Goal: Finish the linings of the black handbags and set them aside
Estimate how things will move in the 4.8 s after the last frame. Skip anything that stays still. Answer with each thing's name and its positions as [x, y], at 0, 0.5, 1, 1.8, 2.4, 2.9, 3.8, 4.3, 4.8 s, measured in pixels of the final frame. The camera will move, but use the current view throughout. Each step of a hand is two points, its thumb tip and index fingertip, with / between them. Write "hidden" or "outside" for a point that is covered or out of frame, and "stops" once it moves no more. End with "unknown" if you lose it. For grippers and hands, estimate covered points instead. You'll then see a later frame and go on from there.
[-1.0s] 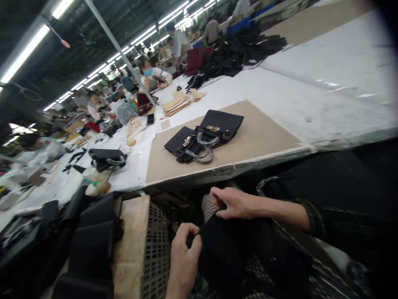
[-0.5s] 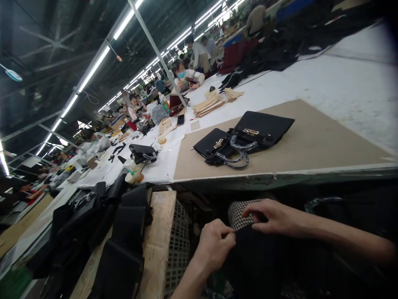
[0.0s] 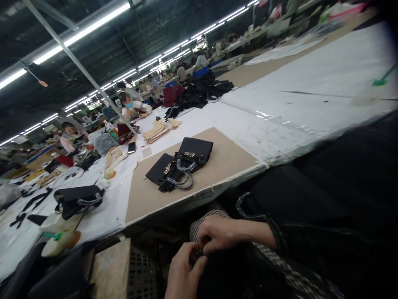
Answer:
black handbag with gold clasp: [230, 274] [237, 279] [235, 274] [205, 286] [215, 291] [228, 282] [248, 284] [253, 281] [243, 267]
left hand: [201, 263]/[202, 254] [207, 255]/[205, 252] [209, 244]/[213, 247] [194, 256]/[193, 252] [190, 253]/[193, 255] [199, 246]/[203, 245] [219, 240]/[212, 242] [210, 267]/[217, 260] [219, 244]/[225, 243]
right hand: [207, 254]/[203, 251] [219, 242]/[213, 238] [219, 241]/[209, 235] [198, 251]/[200, 252] [203, 244]/[205, 244] [210, 238]/[212, 237] [260, 257]/[242, 219] [284, 266]/[253, 239] [258, 240]/[248, 242]

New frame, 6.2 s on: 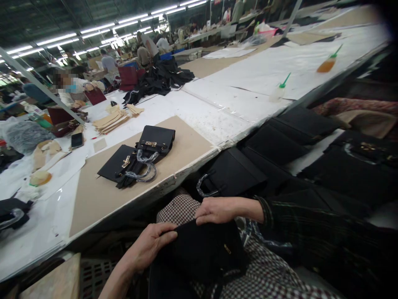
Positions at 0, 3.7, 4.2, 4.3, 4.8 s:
black handbag with gold clasp: [199, 253] [188, 246] [178, 255] [175, 255] [169, 253]
right hand: [199, 226]/[208, 228] [188, 196]/[183, 194] [168, 226]/[169, 217] [166, 224]/[169, 217] [161, 214]/[165, 214]

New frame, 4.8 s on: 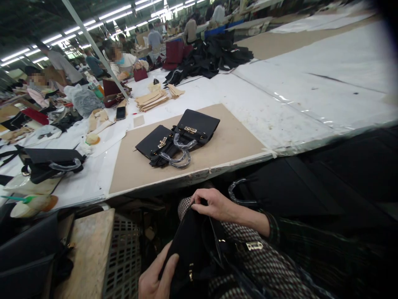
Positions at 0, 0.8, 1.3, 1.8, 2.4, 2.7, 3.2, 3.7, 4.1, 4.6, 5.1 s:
black handbag with gold clasp: [199, 249] [205, 252] [210, 249] [208, 251] [210, 255] [211, 260] [226, 255] [221, 244] [223, 250] [224, 259] [227, 268]
left hand: [174, 257]/[173, 244] [189, 218]/[191, 225] [191, 222]/[191, 231] [193, 222]/[191, 218] [199, 211]/[198, 212] [203, 214]/[203, 220] [206, 234]/[212, 222] [209, 225]/[211, 220] [208, 229]/[208, 228] [212, 234]/[210, 233] [224, 230]/[214, 239]
right hand: [195, 206]/[200, 208] [196, 210]/[199, 211] [203, 212]/[208, 211] [203, 209]/[206, 202] [213, 240]/[202, 200] [241, 275]/[223, 221] [268, 240]/[240, 221] [243, 233]/[234, 224] [244, 233]/[235, 226] [240, 237]/[235, 239] [238, 237]/[233, 239]

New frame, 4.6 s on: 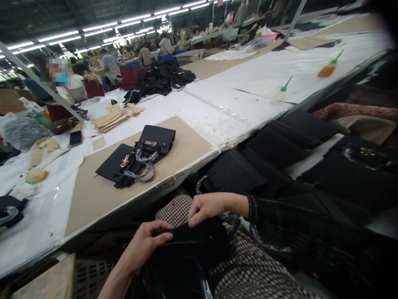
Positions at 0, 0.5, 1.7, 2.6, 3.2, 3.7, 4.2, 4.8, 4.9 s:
black handbag with gold clasp: [185, 253] [188, 261] [192, 253] [191, 273] [191, 282] [187, 277] [188, 271] stops
left hand: [173, 235]/[174, 235] [182, 227]/[177, 240] [183, 235]/[181, 236] [188, 255]/[188, 253] [184, 268]/[189, 271] [184, 262]/[185, 268] [183, 254]/[183, 260] stops
right hand: [194, 227]/[195, 231] [194, 229]/[193, 232] [204, 233]/[198, 228] [203, 248]/[200, 248] [203, 261]/[197, 260] [194, 244]/[199, 256] [195, 241]/[191, 238] stops

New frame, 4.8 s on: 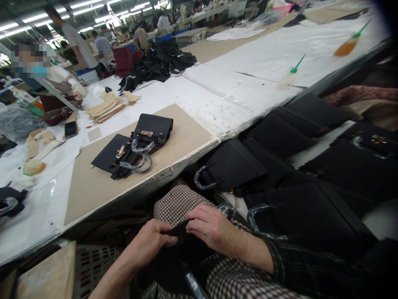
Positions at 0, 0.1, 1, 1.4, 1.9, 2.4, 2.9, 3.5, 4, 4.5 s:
black handbag with gold clasp: [182, 257] [181, 257] [187, 253] [189, 254] [187, 249] [183, 249] [181, 251] [187, 256] [194, 252] [193, 240]
left hand: [179, 241]/[178, 247] [178, 241]/[178, 247] [183, 231]/[183, 238] [180, 239]/[181, 237] [175, 225]/[177, 235] [165, 232]/[166, 229] [161, 226]/[164, 227] [166, 230]/[168, 234] [171, 229]/[170, 231] [186, 255]/[156, 225]
right hand: [191, 230]/[189, 229] [191, 229]/[189, 230] [194, 226]/[191, 216] [190, 224]/[189, 222] [190, 217]/[189, 219] [178, 221]/[179, 221] [177, 219]/[179, 222] [171, 232]/[177, 233] [192, 237]/[190, 236] [182, 207]/[177, 209]

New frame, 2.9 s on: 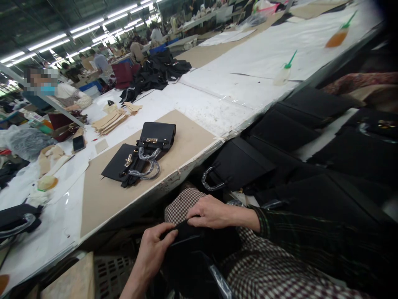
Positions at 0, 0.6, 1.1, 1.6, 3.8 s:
black handbag with gold clasp: [199, 253] [206, 258] [213, 253] [210, 241] [175, 230]
left hand: [177, 230]/[179, 231] [182, 233]/[184, 238] [187, 232]/[186, 234] [205, 257]/[172, 229] [142, 283]/[148, 260]
right hand: [191, 222]/[194, 225] [187, 235]/[192, 236] [209, 238]/[207, 238] [195, 209]/[190, 212] [168, 192]/[164, 194]

